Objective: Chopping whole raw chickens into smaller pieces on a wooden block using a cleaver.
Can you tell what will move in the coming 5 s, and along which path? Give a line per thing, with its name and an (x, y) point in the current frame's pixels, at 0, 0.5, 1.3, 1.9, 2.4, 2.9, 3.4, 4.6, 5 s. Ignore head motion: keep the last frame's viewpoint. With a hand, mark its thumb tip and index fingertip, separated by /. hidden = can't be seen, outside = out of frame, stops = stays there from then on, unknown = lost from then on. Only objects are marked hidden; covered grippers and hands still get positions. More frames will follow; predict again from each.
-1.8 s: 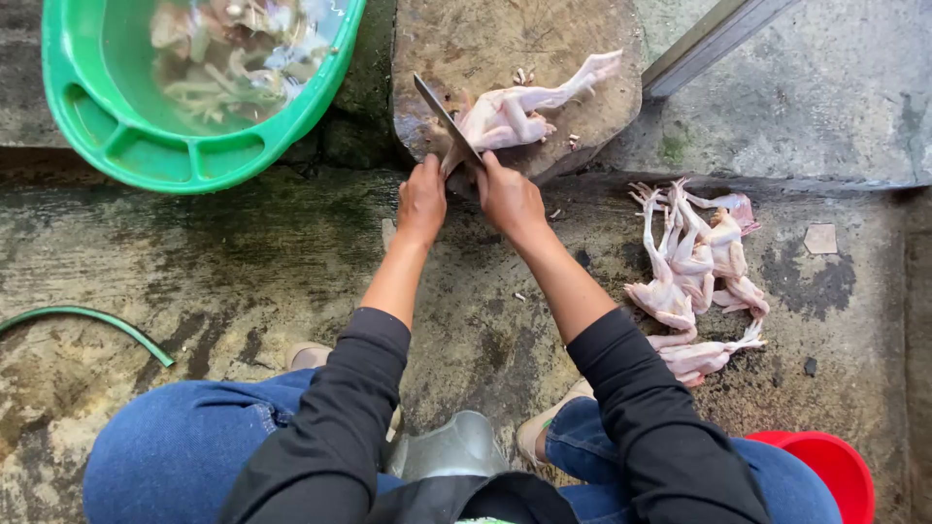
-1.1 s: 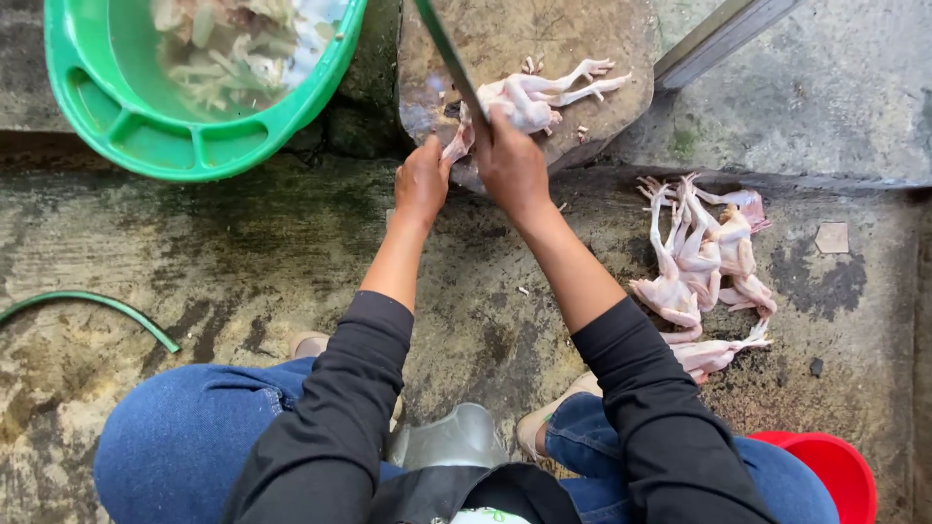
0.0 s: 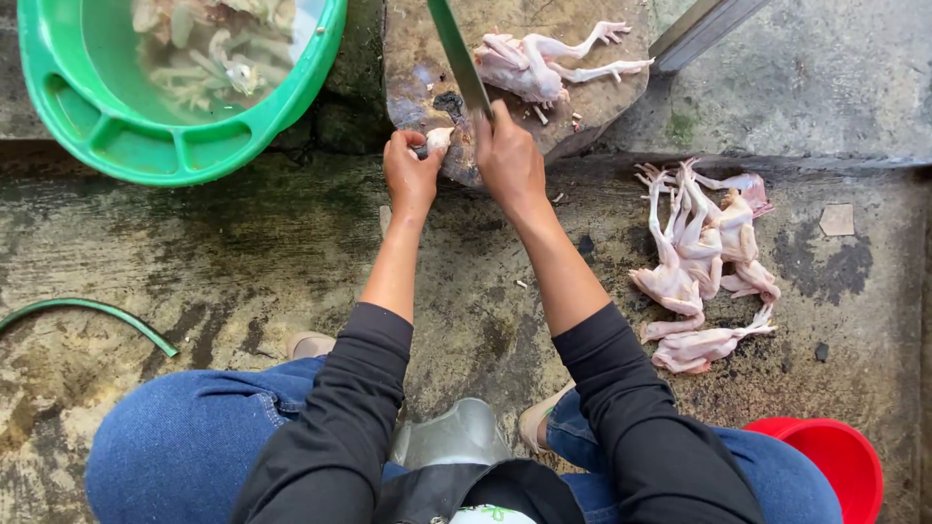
steel cleaver: (460, 61) (458, 89) (578, 103) (514, 93) (519, 98) (510, 56) (488, 102) (515, 45) (503, 60)
raw plucked chicken: (524, 70) (524, 70) (531, 96) (480, 94) (480, 100) (490, 101) (488, 104) (475, 110) (474, 114)
chicken head and neck: (434, 141) (394, 143) hidden hidden hidden hidden hidden hidden hidden
left hand: (439, 148)/(417, 142) (374, 112)/(379, 111) (511, 99)/(502, 89) (470, 116)/(452, 86) (468, 118)/(451, 90) (474, 130)/(469, 94) (457, 121)/(450, 89) (469, 144)/(453, 112) (464, 144)/(446, 113)
right hand: (478, 117)/(487, 119) (479, 132)/(482, 141) (573, 139)/(570, 150) (518, 147)/(520, 145) (519, 160)/(523, 157) (510, 115)/(511, 116) (524, 142)/(527, 130) (513, 94)/(518, 89) (500, 129)/(509, 124)

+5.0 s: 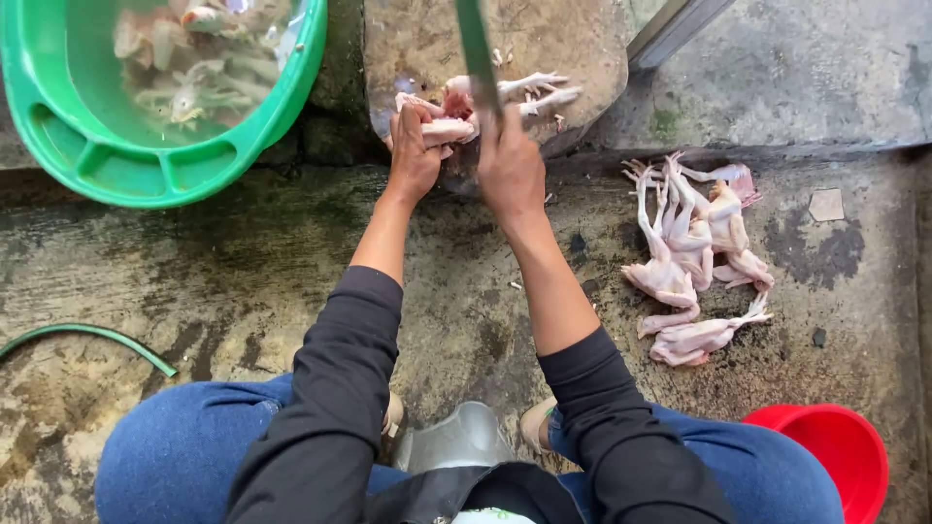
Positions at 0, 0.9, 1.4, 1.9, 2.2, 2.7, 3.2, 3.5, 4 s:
steel cleaver: (478, 58) (457, 125) (473, 148) (527, 173) (524, 61) (517, 45) (490, 71) (510, 87) (462, 86)
raw plucked chicken: (454, 114) (451, 105) (478, 100) (482, 118) (483, 111) (479, 104) hidden hidden hidden
chicken leg with foot: hidden hidden hidden hidden hidden hidden (451, 105) (442, 125) (465, 138)
left hand: (448, 144)/(428, 114) (431, 129)/(402, 110) (367, 68)/(333, 62) (475, 118)/(456, 122) (469, 112)/(456, 112) (467, 111)/(455, 113) (461, 111)/(449, 114) (442, 125)/(434, 132) (451, 144)/(448, 131)
right hand: (480, 126)/(489, 121) (478, 176)/(491, 175) (501, 188)/(513, 190) (543, 213)/(545, 220) (525, 129)/(529, 125) (512, 90)/(515, 96) (505, 133)/(512, 138) (520, 141)/(531, 145) (487, 136)/(494, 128)

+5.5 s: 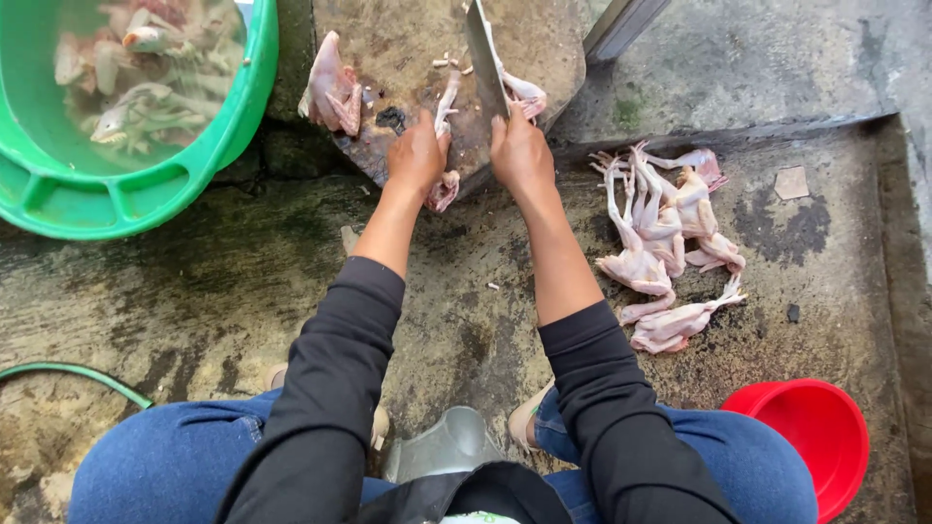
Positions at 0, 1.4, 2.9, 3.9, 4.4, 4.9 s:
steel cleaver: (486, 61) (480, 97) (447, 56) (450, 52) (441, 56) (435, 70)
chicken breast with wings: (331, 90) (331, 90) (433, 88) (427, 79) (422, 100) (414, 117)
chicken leg with foot: (443, 125) (205, 30) hidden hidden hidden hidden
left hand: (446, 134)/(427, 124) outside/(207, 16) (432, 107)/(438, 102) (421, 96)/(427, 90) (410, 108)/(414, 101) (401, 98)/(399, 103)
right hand: (497, 119)/(506, 108) (493, 134)/(498, 141) (473, 122)/(484, 113) (458, 118)/(463, 119) (463, 109)/(471, 110) (460, 117)/(469, 109)

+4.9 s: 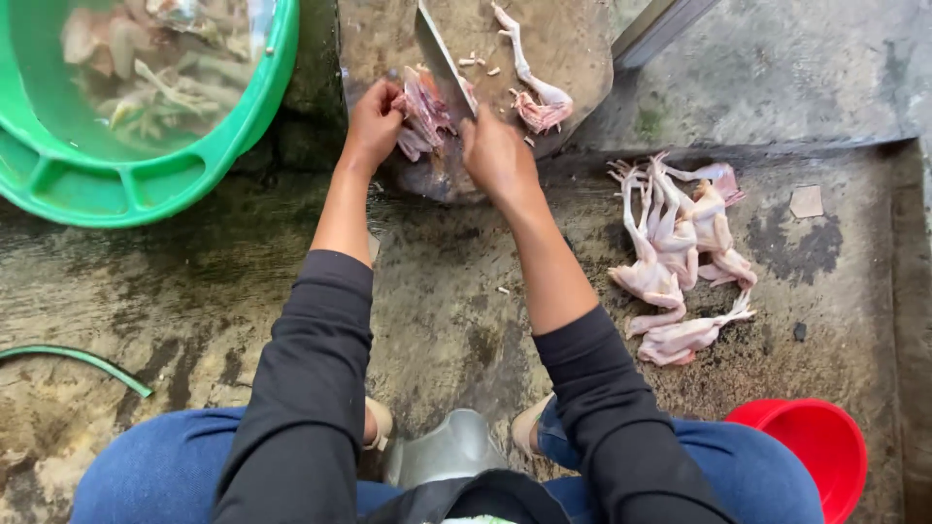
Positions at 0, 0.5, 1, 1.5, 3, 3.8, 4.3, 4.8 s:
steel cleaver: (444, 65) (452, 88) (435, 100) (444, 84) (503, 76) (549, 60) (484, 49) (459, 91)
chicken breast with wings: (421, 112) (403, 119) (396, 139) (347, 146) (244, 6) hidden hidden hidden
chicken leg with foot: (540, 90) (540, 90) (540, 90) (540, 90) (540, 90) (466, 120) (447, 147) (434, 173)
left hand: (406, 91)/(404, 96) (380, 94)/(388, 104) (400, 106)/(408, 111) (330, 113)/(335, 125) outside (450, 112)/(438, 109) (446, 138)/(425, 135) (441, 134)/(427, 140)
right hand: (468, 114)/(477, 106) (473, 138)/(484, 139) (459, 150)/(469, 145) (463, 134)/(472, 132) (509, 125)/(515, 124) (553, 114)/(558, 115) (492, 102)/(501, 111) (479, 138)/(485, 139)

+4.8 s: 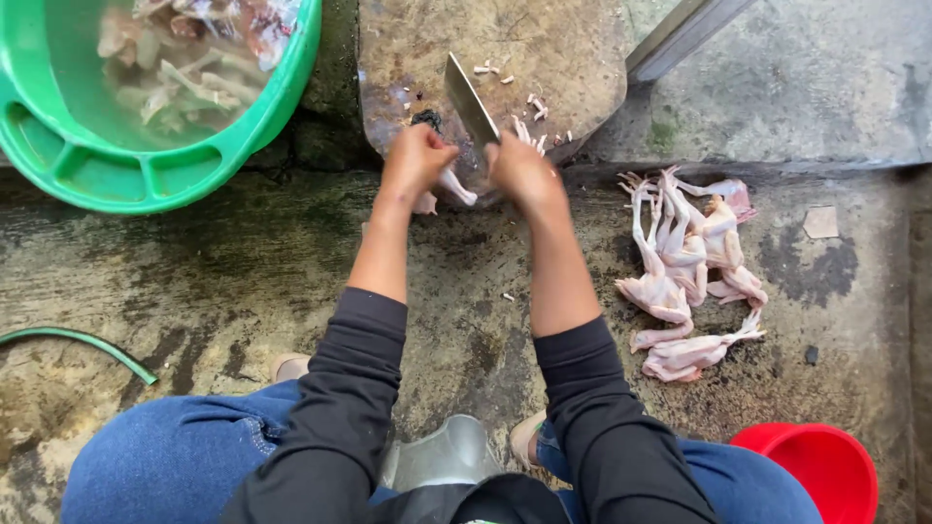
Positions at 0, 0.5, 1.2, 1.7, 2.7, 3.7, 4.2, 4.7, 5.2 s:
steel cleaver: (470, 102) (548, 50) (554, 72) (528, 53) (536, 54) (551, 70) (613, 59) (413, 113) (425, 115)
raw plucked chicken: (655, 294) (655, 294) (655, 294) (651, 283) (547, 259) (474, 60) (479, 92) (463, 92) (477, 92)
raw plucked chicken: (684, 256) (684, 256) (687, 247) (688, 242) (545, 225) stops
chicken leg with foot: (444, 180) (502, 180) (530, 153) hidden hidden hidden hidden hidden hidden
left hand: (451, 143)/(438, 148) (509, 148)/(515, 138) (523, 145)/(524, 141) (634, 248)/(664, 221) (503, 273)/(513, 238) (475, 96)/(432, 60) (469, 139)/(458, 119) (446, 160)/(438, 154) (438, 165)/(432, 162)
right hand: (489, 147)/(494, 149) (556, 96)/(565, 97) (582, 102)/(585, 88) (562, 106)/(554, 98) (560, 99)/(563, 88) (569, 116)/(577, 108) (596, 113)/(594, 120) (454, 160)/(461, 150) (468, 159)/(473, 152)

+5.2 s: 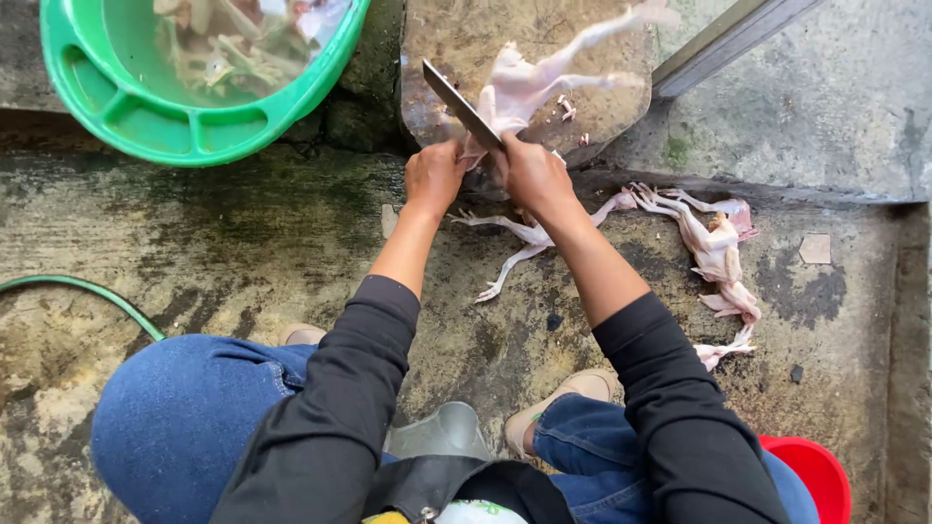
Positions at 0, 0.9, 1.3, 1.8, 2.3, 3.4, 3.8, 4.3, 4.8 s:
steel cleaver: (462, 106) (521, 115) (524, 83) (496, 107) (525, 100) (517, 74) (535, 104) (543, 58) (509, 105)
raw plucked chicken: (514, 90) (543, 84) (556, 71) (556, 71) (556, 71) (490, 112) (501, 108) (505, 115) (506, 130)
chicken head and neck: hidden (421, 153) (466, 145) (474, 160) outside hidden hidden hidden hidden
left hand: (465, 158)/(460, 155) (419, 116)/(415, 126) (476, 140)/(455, 136) (483, 165)/(468, 168) (359, 28)/(319, 20) (491, 128)/(477, 128) (502, 126)/(486, 118) (487, 141)/(487, 102) (489, 148)/(496, 123)
right hand: (498, 154)/(504, 148) (541, 167)/(550, 167) (532, 143)/(545, 144) (510, 159)/(516, 154) (541, 150)/(540, 147) (529, 137)/(534, 130) (535, 161)/(544, 153) (534, 118)/(540, 109) (518, 162)/(530, 154)

